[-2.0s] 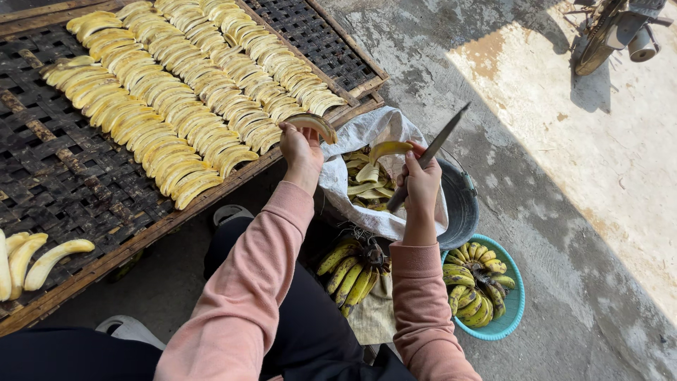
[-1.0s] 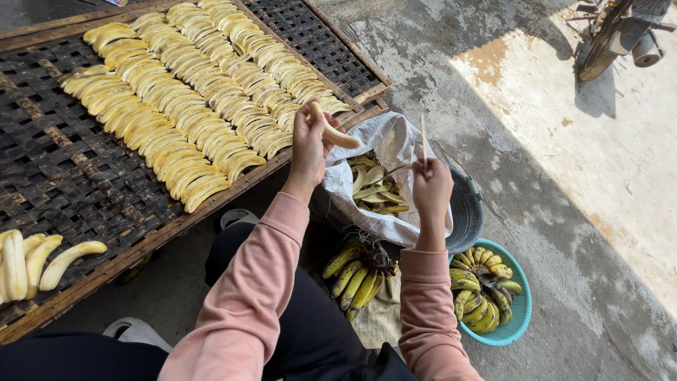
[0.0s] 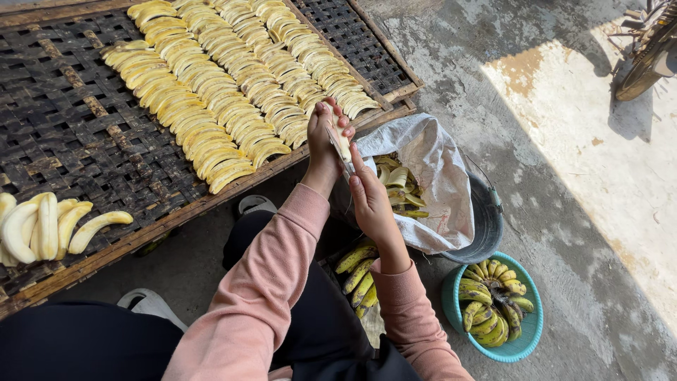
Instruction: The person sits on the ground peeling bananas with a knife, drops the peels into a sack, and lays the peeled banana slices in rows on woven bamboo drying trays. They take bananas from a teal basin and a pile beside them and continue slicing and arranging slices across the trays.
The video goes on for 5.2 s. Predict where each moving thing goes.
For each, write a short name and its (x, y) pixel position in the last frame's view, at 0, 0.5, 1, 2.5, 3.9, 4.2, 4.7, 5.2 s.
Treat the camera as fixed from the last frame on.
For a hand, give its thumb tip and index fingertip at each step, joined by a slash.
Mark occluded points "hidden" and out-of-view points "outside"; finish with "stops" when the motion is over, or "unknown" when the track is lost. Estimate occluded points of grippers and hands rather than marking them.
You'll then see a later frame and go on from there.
kitchen knife: (342, 159) (344, 137) (351, 119) (524, 322) (427, 186) (440, 170) (432, 190) (418, 126)
banana: (336, 135) (347, 143) (342, 145) hidden (33, 222) stops
banana: hidden hidden hidden hidden (398, 164) (400, 157) (366, 122) (389, 145)
left hand: (319, 103)/(331, 102) (334, 116)/(349, 119) (363, 126)/(362, 126) (386, 302)/(382, 298) (403, 176)/(420, 163) (408, 169)/(423, 160) (360, 117)/(366, 107) (380, 140)/(391, 139)
right hand: (352, 178)/(352, 146) (355, 163)/(355, 138) (363, 147)/(371, 113) (513, 338)/(552, 338) (427, 203)/(437, 178) (443, 182)/(432, 173) (435, 175)/(435, 175) (404, 127)/(399, 127)

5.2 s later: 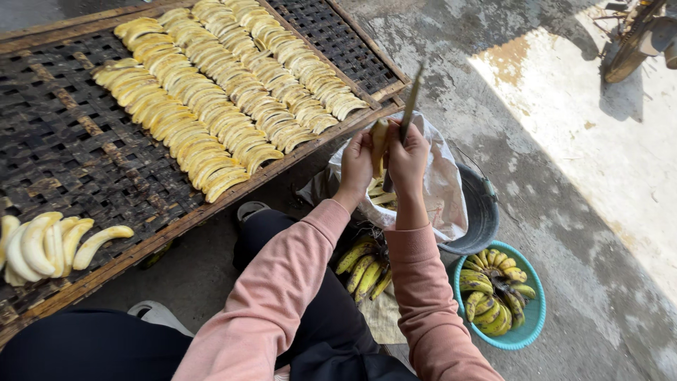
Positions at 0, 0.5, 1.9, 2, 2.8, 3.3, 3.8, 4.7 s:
kitchen knife: (405, 122) (412, 138) (330, 165) (329, 163) (283, 111) (368, 138) (465, 225) (490, 292)
banana: (379, 143) (380, 170) (329, 144) (328, 145) (291, 133) (98, 182) (82, 233) (82, 233)
left hand: (370, 138)/(381, 137) (387, 150)/(400, 148) (311, 119)/(325, 115) (311, 122)/(324, 118) (270, 109)/(290, 92) (107, 156)/(88, 155) (194, 89)/(188, 76) (397, 280)/(398, 272)
right hand: (392, 124)/(387, 124) (396, 148)/(393, 153) (342, 183)/(339, 156) (341, 179)/(336, 153) (305, 141)/(301, 109) (370, 156)/(386, 121) (461, 243)/(490, 219) (484, 313)/(512, 299)

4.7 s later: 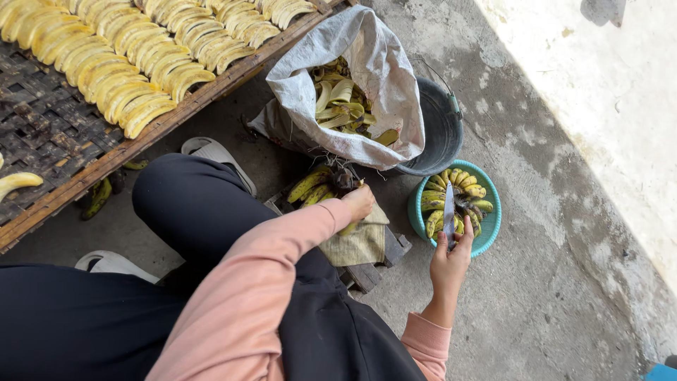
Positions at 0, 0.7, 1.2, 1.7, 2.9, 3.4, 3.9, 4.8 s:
kitchen knife: (449, 213) (403, 187) (370, 101) (382, 87) (371, 58) (404, 90) (380, 61) (286, 101)
banana: (354, 212) (355, 137) (350, 82) (352, 74) (342, 72) (273, 53) (324, 66) (270, 62)
left hand: (363, 210)/(364, 202) (383, 151)/(366, 125) (351, 96)/(361, 81) (354, 90)/(365, 69) (338, 74)/(337, 67) (281, 39)/(281, 44) (336, 73)/(340, 62) (238, 32)/(258, 31)
right hand: (442, 233)/(468, 218) (408, 169)/(423, 142) (375, 123)/(380, 97) (394, 83)/(371, 92) (352, 64)/(350, 68) (383, 76)/(391, 71) (363, 74)/(358, 78) (300, 122)/(297, 83)

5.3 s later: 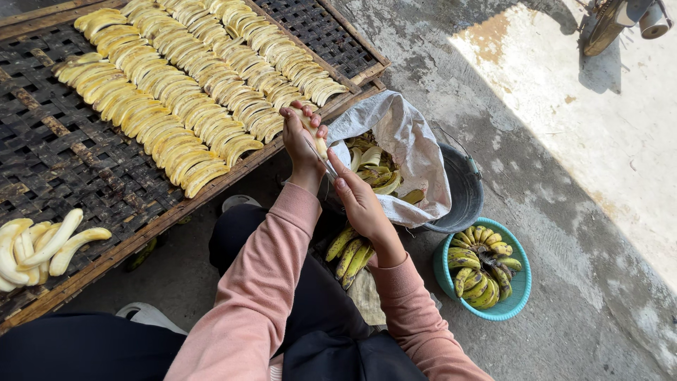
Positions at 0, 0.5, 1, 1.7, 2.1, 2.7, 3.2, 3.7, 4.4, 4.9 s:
kitchen knife: (323, 160) (325, 153) (366, 153) (403, 187) (394, 124) (488, 217) (498, 238) (483, 232) (444, 226) (430, 195)
banana: (311, 131) (328, 151) (366, 162) (350, 156) (242, 115) (57, 212) stops
banana: hidden hidden hidden hidden hidden hidden hidden (341, 229) (374, 224) (391, 210)
left hand: (280, 108)/(298, 106) (308, 123)/(317, 126) (348, 127)/(363, 135) (344, 126)/(370, 131) (249, 96)/(249, 92) (120, 110)/(64, 75) (374, 275)/(381, 280) (337, 234)/(349, 240) (369, 232)/(369, 224) (393, 222)/(391, 212)
right hand: (337, 182)/(331, 153) (343, 178)/(339, 150) (376, 177)/(376, 147) (369, 161)/(376, 127) (392, 144)/(421, 111) (480, 233)/(520, 218) (488, 255)/(530, 243) (473, 249)/(510, 237) (437, 233)/(468, 214) (428, 209)/(445, 185)

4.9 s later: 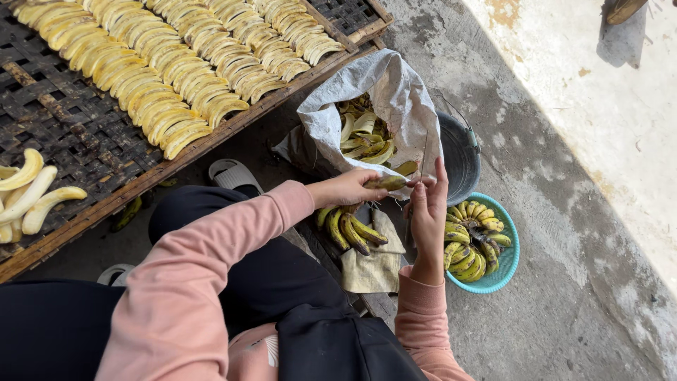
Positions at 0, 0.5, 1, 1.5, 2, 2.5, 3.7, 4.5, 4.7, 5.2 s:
kitchen knife: (423, 169) (380, 119) (382, 98) (402, 121) (398, 106) (369, 85) (323, 137) (318, 109) (326, 95) (347, 56)
banana: (383, 183) (371, 120) (373, 99) (382, 97) (345, 84) (349, 96) (318, 110) (325, 119) (325, 119) (241, 88)
left hand: (384, 195)/(383, 185) (376, 130)/(374, 110) (368, 106)/(374, 82) (380, 101)/(388, 82) (349, 81)/(351, 70) (342, 95)/(352, 92) (297, 84)/(319, 84) (319, 88)/(327, 91) (314, 91)/(324, 89) (247, 63)/(244, 62)
right hand: (419, 184)/(439, 159) (386, 141)/(401, 110) (383, 123)/(399, 98) (420, 111)/(394, 114) (379, 109)/(390, 91) (363, 94)/(366, 94) (336, 157)/(334, 127) (333, 136)/(332, 108) (324, 130)/(327, 98) (354, 87)/(369, 43)

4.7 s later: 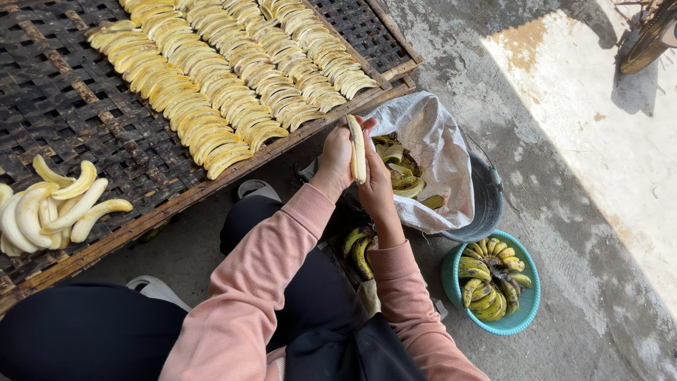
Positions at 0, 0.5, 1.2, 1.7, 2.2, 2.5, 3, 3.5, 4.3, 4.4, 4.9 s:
kitchen knife: (363, 127) (386, 94) (507, 229) (517, 263) (474, 240) (459, 235) (432, 214) (406, 155) (417, 170) (413, 180) (415, 110)
banana: (357, 149) (279, 115) hidden hidden hidden hidden hidden hidden hidden hidden hidden
banana: hidden hidden hidden (354, 256) (357, 254) (362, 257) (402, 196) (399, 150) (379, 108) (358, 102) (390, 131)
bunch of green-yellow bananas: (359, 249) (359, 249) (359, 249) (359, 249) (359, 249) (384, 262) (375, 258) stops
left hand: (349, 122)/(359, 121) (289, 94)/(286, 92) (332, 160)/(334, 158) (358, 247)/(366, 257) (350, 248)/(370, 247) (367, 259)/(374, 259) (409, 205)/(407, 191) (398, 159)/(404, 145) (376, 112)/(388, 98) (355, 100)/(365, 83) (379, 129)/(389, 123)
right hand: (358, 160)/(364, 131) (390, 122)/(409, 84) (500, 247)/(537, 232) (511, 277)/(550, 266) (471, 256)/(503, 239) (457, 252)/(487, 232) (432, 225)/(448, 201) (410, 176)/(428, 152) (431, 157)/(417, 159) (425, 164)/(418, 165) (397, 122)/(398, 118)

